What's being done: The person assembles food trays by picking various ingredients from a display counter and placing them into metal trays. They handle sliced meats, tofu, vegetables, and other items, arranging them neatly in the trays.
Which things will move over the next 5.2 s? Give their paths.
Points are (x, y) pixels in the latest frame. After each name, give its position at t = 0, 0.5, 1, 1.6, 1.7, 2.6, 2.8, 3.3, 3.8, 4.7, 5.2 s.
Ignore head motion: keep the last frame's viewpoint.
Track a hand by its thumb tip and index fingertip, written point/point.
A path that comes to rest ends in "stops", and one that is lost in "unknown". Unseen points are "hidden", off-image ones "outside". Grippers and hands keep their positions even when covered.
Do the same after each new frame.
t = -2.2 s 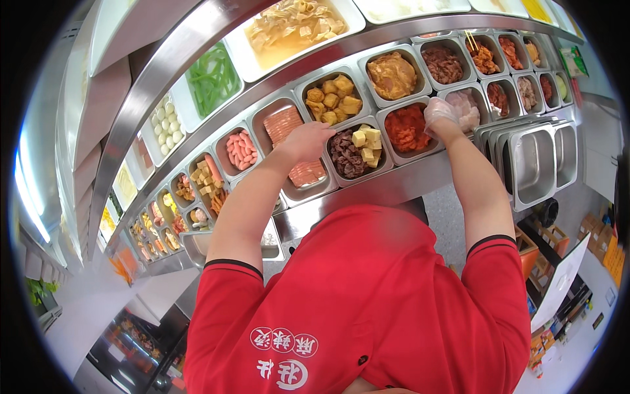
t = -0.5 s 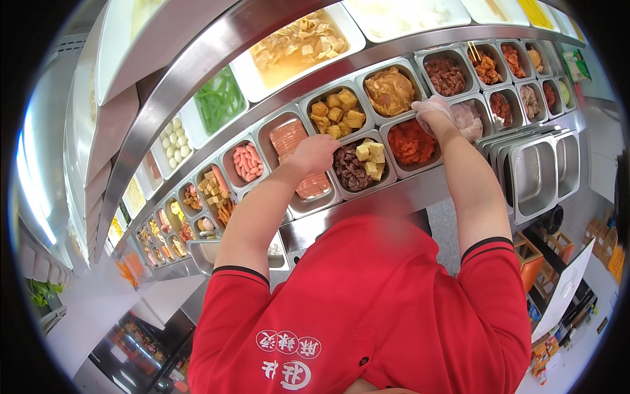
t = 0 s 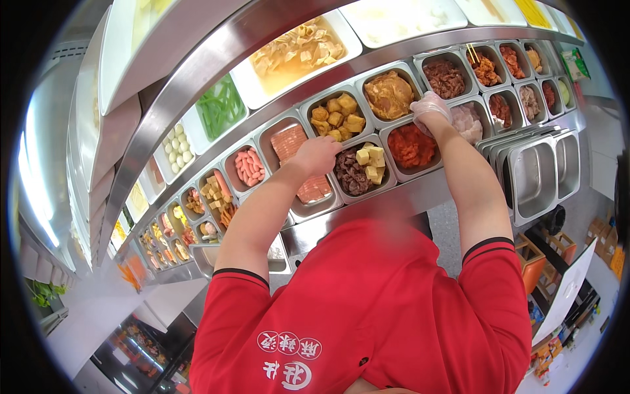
stack of empty steel trays: (530, 177) (530, 177) (530, 177) (530, 177) (529, 179) (448, 225) (401, 245) (369, 260) stops
stack of empty steel trays: (567, 165) (567, 165) (567, 165) (567, 165) (565, 165) (499, 178) (465, 187) (448, 175) (449, 200) (434, 222) (434, 222)
single empty wet steel tray: (278, 256) (278, 256) (278, 256) (278, 256) (278, 256) (278, 256) (278, 256) (278, 256) (266, 246) (459, 257) (455, 244)
left hand: (330, 156)/(336, 150) (342, 170)/(348, 160) (370, 204)/(375, 194) (449, 152)/(450, 162) (459, 150)/(463, 160) (402, 194)/(415, 185) (368, 208)/(382, 199) (319, 225)/(332, 221) (274, 247)/(279, 246) (404, 252)/(401, 268) (408, 249)/(400, 258)
right hand: (421, 117)/(425, 108) (413, 129)/(419, 121) (436, 223)/(440, 211) (564, 169)/(554, 169) (562, 151)/(550, 150) (498, 147)/(489, 144) (473, 154)/(463, 150) (468, 161)/(459, 157) (474, 175)/(483, 174) (465, 190)/(468, 203) (464, 196)/(477, 201)

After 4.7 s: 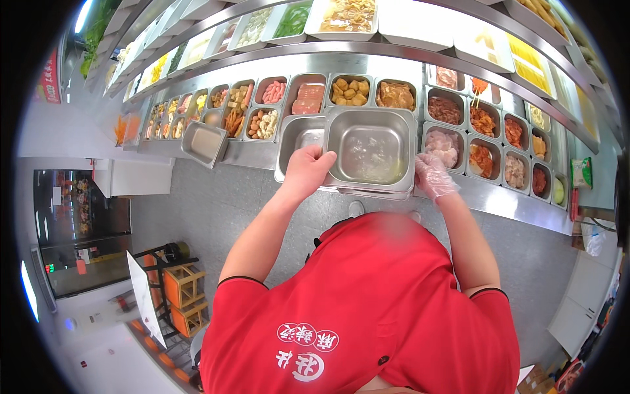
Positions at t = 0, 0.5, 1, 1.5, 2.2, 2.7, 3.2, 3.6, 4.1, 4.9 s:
left hand: (333, 152)/(323, 168) (337, 158)/(329, 172) (339, 161)/(328, 182) (343, 162)/(324, 179) (292, 142)/(293, 161) (482, 196)/(471, 208) (425, 236)/(414, 231) (397, 252)/(386, 253) (417, 231)/(409, 233) (420, 241)/(411, 245)
right hand: (407, 154)/(406, 168) (402, 147)/(413, 163) (407, 141)/(407, 150) (409, 140)/(407, 152) (479, 191)/(476, 203) (501, 203)/(500, 210) (509, 187)/(507, 190) (546, 168)/(545, 170) (545, 172)/(543, 171) (544, 150)/(543, 149)

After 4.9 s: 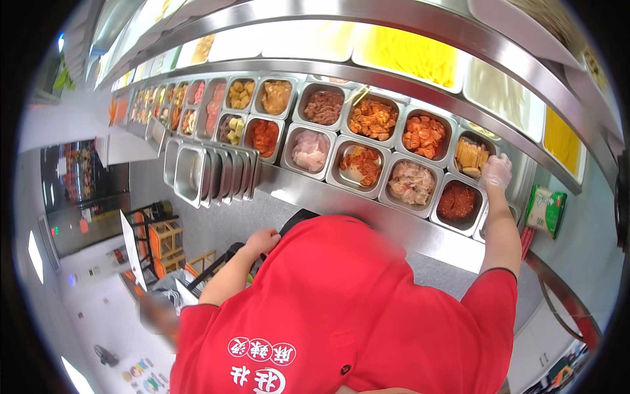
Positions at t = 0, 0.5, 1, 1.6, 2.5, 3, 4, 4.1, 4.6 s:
left hand: (279, 236)/(277, 237) (280, 230)/(279, 230) (271, 233)/(269, 232) (274, 210)/(273, 207) (326, 285)/(322, 277) (324, 290)/(321, 286) (307, 260)/(308, 260) (317, 267)/(317, 266) (335, 287)/(335, 286)
right hand: (492, 162)/(492, 161) (441, 153)/(446, 151) (391, 174)/(395, 166) (382, 323)/(380, 318) (418, 366)/(421, 364) (423, 324)/(426, 319) (482, 235)/(483, 230) (490, 214)/(489, 209) (495, 168)/(495, 161)

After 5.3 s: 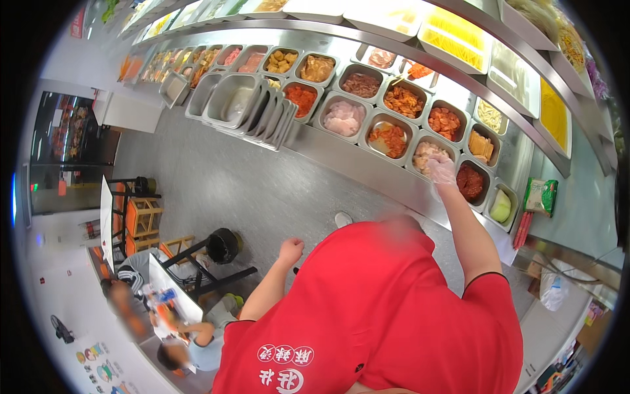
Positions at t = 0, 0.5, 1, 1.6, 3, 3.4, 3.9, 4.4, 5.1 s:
left hand: (303, 244)/(303, 244) (314, 202)/(316, 200) (347, 157)/(345, 140) (346, 155)/(339, 137) stops
right hand: (429, 160)/(428, 156) (387, 137)/(386, 137) (382, 114)/(377, 106) (381, 112)/(375, 107) (385, 123)/(366, 99) (406, 95)/(406, 86) (418, 132)/(424, 136) (415, 142)/(423, 138) (385, 70)/(394, 74)

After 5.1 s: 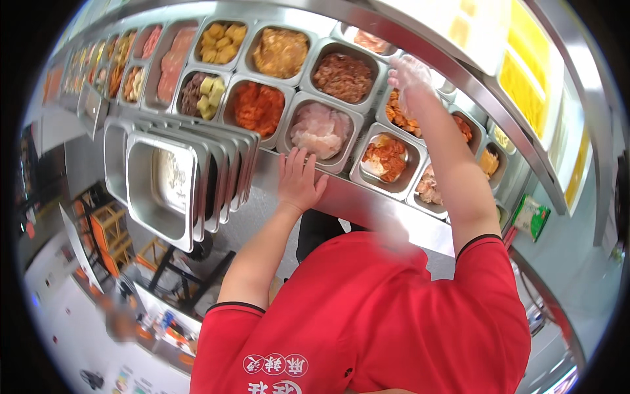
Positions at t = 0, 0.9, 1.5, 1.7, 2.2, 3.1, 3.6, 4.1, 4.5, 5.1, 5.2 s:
long steel tray of round meat slices: (370, 41) (376, 37) (392, 62) (394, 106) (342, 240) (193, 292) (116, 255) (68, 200) (59, 165) (60, 142) (61, 141)
left hand: (323, 177)/(313, 156) (329, 177)/(317, 156) (332, 170)/(320, 148) (332, 176)/(317, 151) (354, 253)/(356, 242) (230, 303)/(228, 295) (141, 275)/(138, 264) (80, 225)/(79, 212) (65, 193)/(63, 182) (54, 169)/(52, 156) (54, 166)/(52, 156)
right hand: (388, 58)/(396, 59) (394, 38)/(395, 43) (422, 88)/(422, 92) (426, 138)/(428, 140) (375, 248)/(382, 253) (206, 290)/(180, 271) (127, 263)/(114, 235) (75, 211)/(69, 174) (62, 178)/(62, 143) (62, 152)/(72, 118) (62, 149)/(72, 114)

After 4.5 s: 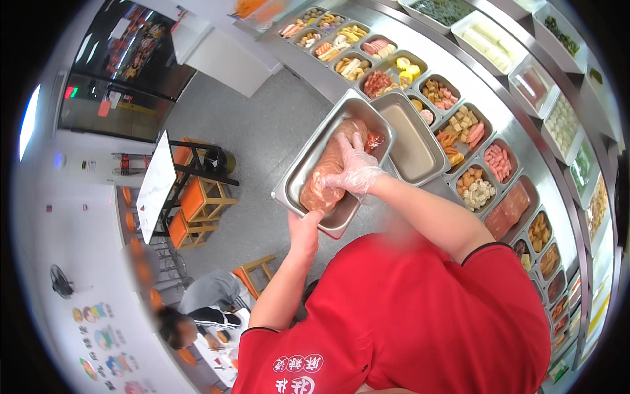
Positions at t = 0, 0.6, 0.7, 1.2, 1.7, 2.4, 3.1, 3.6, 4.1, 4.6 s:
long steel tray of round meat slices: (336, 164) (357, 136) (360, 135) (377, 128) (375, 133) (356, 144) (375, 240) (483, 367) (497, 393) (520, 371)
left hand: (320, 212)/(307, 184) (329, 161)/(326, 133) (330, 157)/(325, 132) (341, 151)/(336, 125) (337, 160)/(331, 130) (328, 184)/(315, 160) (329, 278)/(343, 258) (419, 368)/(439, 343) (484, 389)/(484, 385) (512, 367)/(512, 363)
right hand: (324, 185)/(346, 132) (340, 145)/(375, 118) (343, 142)/(381, 115) (355, 138)/(390, 115) (356, 143)/(383, 119) (345, 161)/(374, 120) (373, 261)/(398, 232) (470, 382)/(499, 377) outside outside

